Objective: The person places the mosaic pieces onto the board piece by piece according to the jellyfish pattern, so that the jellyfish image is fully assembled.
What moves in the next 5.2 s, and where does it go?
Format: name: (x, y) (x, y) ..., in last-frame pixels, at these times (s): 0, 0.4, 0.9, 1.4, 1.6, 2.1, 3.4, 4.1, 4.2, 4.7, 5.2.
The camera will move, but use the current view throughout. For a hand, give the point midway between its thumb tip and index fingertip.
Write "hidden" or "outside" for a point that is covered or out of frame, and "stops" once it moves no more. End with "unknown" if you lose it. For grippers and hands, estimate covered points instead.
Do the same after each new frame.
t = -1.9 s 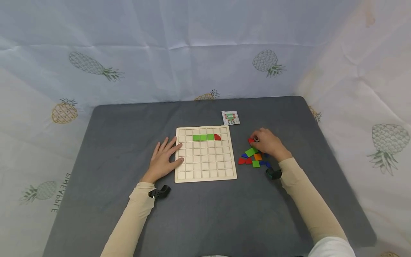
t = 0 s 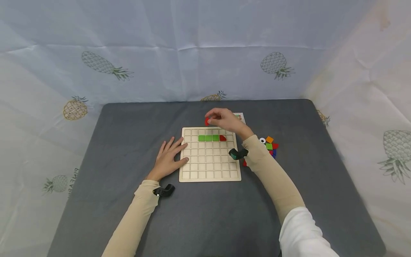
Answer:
red quarter-circle tile: (207, 121) (196, 127) (191, 134) (194, 139) stops
right hand: (207, 120) (196, 125) (189, 132) (192, 136) (192, 136) (192, 136) (194, 137) (214, 128) (220, 127) (248, 125) (262, 130)

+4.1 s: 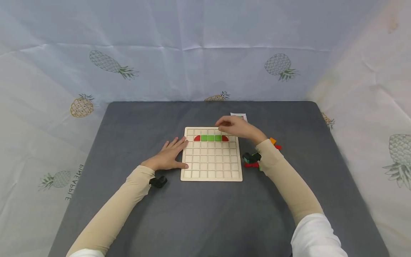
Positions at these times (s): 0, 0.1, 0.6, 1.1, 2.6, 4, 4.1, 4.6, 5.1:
orange square tile: (273, 141) (273, 141) (273, 141) (273, 141) hidden (268, 133) (266, 131) (250, 127) (236, 131)
right hand: (217, 128) (223, 127) (251, 126) (265, 131) (270, 139) (269, 133) (267, 132) (253, 126) (239, 129)

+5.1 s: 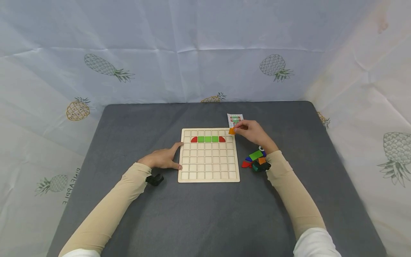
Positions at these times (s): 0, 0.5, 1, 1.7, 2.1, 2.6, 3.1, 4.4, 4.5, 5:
orange square tile: (232, 131) (225, 139) (223, 143) stops
white round eye tile: (262, 142) (262, 142) (262, 142) (262, 142) (262, 142) (262, 142) (262, 142) (261, 142) (261, 141) (248, 133)
right hand: (235, 130) (226, 137) (224, 141) (223, 143) (222, 144) (235, 133) (258, 129) (263, 142) (262, 141) (249, 133)

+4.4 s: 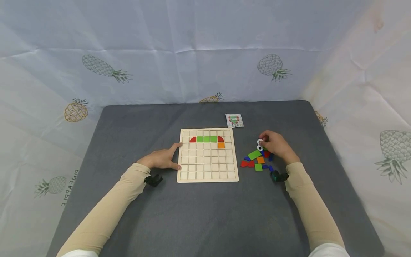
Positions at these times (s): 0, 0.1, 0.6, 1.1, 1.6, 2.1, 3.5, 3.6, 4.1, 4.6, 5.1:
white round eye tile: (259, 141) (259, 141) (247, 133) (234, 133) (221, 138) (216, 143) (213, 146) stops
right hand: (261, 141) (260, 140) (248, 132) (234, 133) (223, 137) (217, 141) (215, 146) (215, 146) (212, 147) stops

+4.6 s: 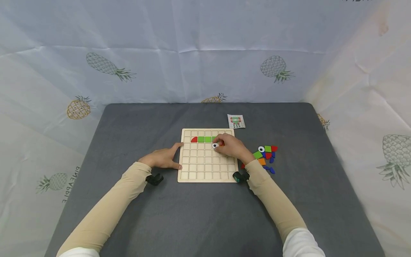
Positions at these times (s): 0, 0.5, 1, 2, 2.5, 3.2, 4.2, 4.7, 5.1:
white round eye tile: (261, 149) (261, 149) (261, 149) (261, 149) (261, 149) (259, 143) (236, 135) (219, 130) (208, 133)
right hand: (214, 147) (214, 148) (222, 141) (258, 140) (263, 148) (261, 144) (236, 132) (219, 129) (207, 132)

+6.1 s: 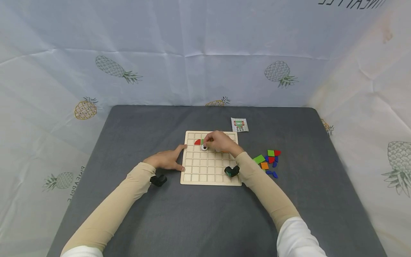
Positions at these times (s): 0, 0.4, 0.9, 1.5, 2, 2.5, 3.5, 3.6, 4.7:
right hand: (203, 145) (203, 147) (202, 147) (200, 149) (201, 144) (210, 136) (245, 137) (248, 137) (275, 145)

